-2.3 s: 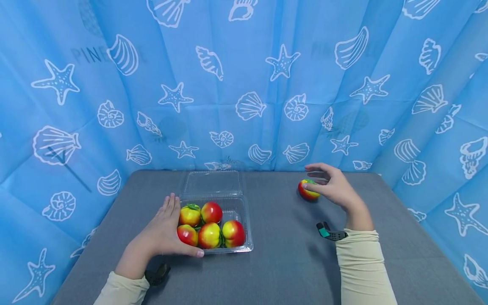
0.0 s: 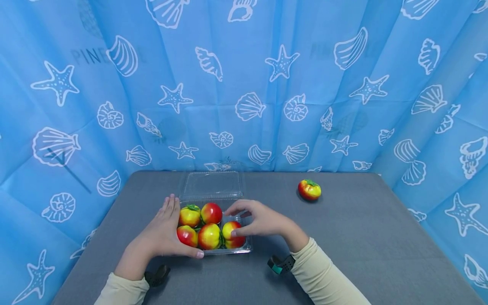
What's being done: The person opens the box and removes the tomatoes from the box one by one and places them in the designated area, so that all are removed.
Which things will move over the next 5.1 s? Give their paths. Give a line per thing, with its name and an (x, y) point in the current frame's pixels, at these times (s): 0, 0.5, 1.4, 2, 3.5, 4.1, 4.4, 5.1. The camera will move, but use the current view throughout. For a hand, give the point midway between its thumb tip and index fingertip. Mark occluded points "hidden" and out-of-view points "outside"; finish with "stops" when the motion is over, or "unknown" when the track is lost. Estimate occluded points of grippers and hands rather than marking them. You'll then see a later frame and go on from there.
red and yellow tomato: (233, 235) (233, 235) (233, 232) (233, 232) (236, 221) (242, 204) (247, 198) (256, 189)
right hand: (233, 225) (232, 230) (233, 233) (233, 233) (242, 218) (251, 199) (255, 193) (263, 188)

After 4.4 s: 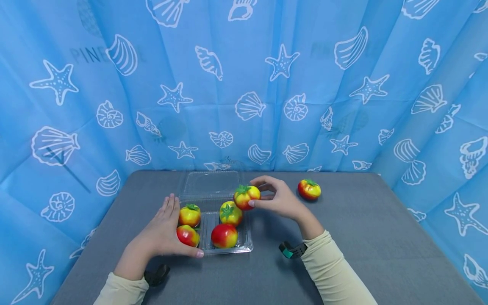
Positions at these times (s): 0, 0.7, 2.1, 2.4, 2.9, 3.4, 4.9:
red and yellow tomato: (247, 197) (256, 189) (259, 195) stops
right hand: (255, 193) (263, 188) (267, 193) (267, 194) (268, 195) (267, 196) (263, 190)

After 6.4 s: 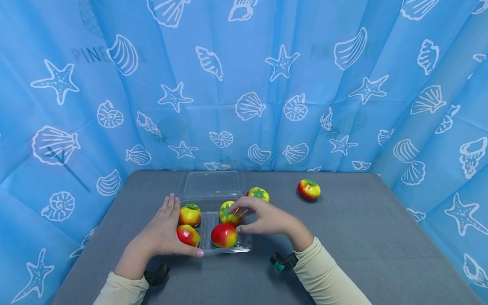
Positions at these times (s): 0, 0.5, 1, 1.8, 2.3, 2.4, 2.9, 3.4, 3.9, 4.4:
right hand: (238, 222) (235, 227) (233, 230) (232, 232) (231, 234) (231, 235) (230, 236) (229, 237) (228, 235) (229, 232)

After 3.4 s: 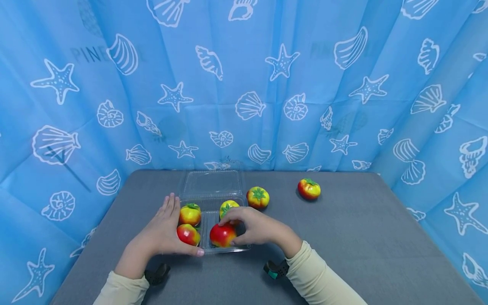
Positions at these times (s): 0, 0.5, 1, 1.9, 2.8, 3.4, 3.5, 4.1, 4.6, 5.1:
red and yellow tomato: (223, 235) (222, 234) (221, 231) (228, 217) (245, 196) (259, 186) (262, 185) (274, 184) stops
right hand: (229, 236) (228, 234) (229, 231) (238, 216) (254, 196) (268, 186) (270, 185) (281, 183) stops

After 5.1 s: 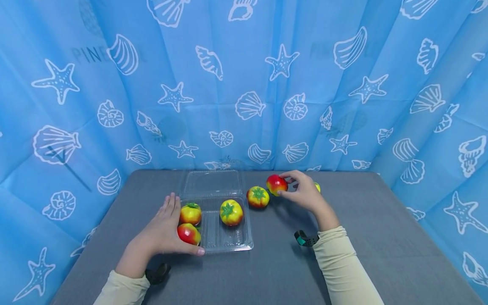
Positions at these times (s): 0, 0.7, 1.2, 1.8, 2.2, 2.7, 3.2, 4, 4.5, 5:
red and yellow tomato: (277, 185) (278, 186) (278, 187) (279, 189) (279, 190) (280, 191) (280, 191) stops
right hand: (283, 185) (284, 186) (284, 187) (285, 189) (285, 189) (286, 190) (287, 191) (285, 191) (284, 189) (272, 188)

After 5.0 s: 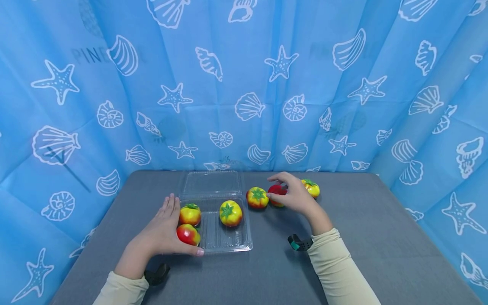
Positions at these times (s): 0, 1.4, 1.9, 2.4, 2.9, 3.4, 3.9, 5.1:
right hand: (272, 188) (238, 213) stops

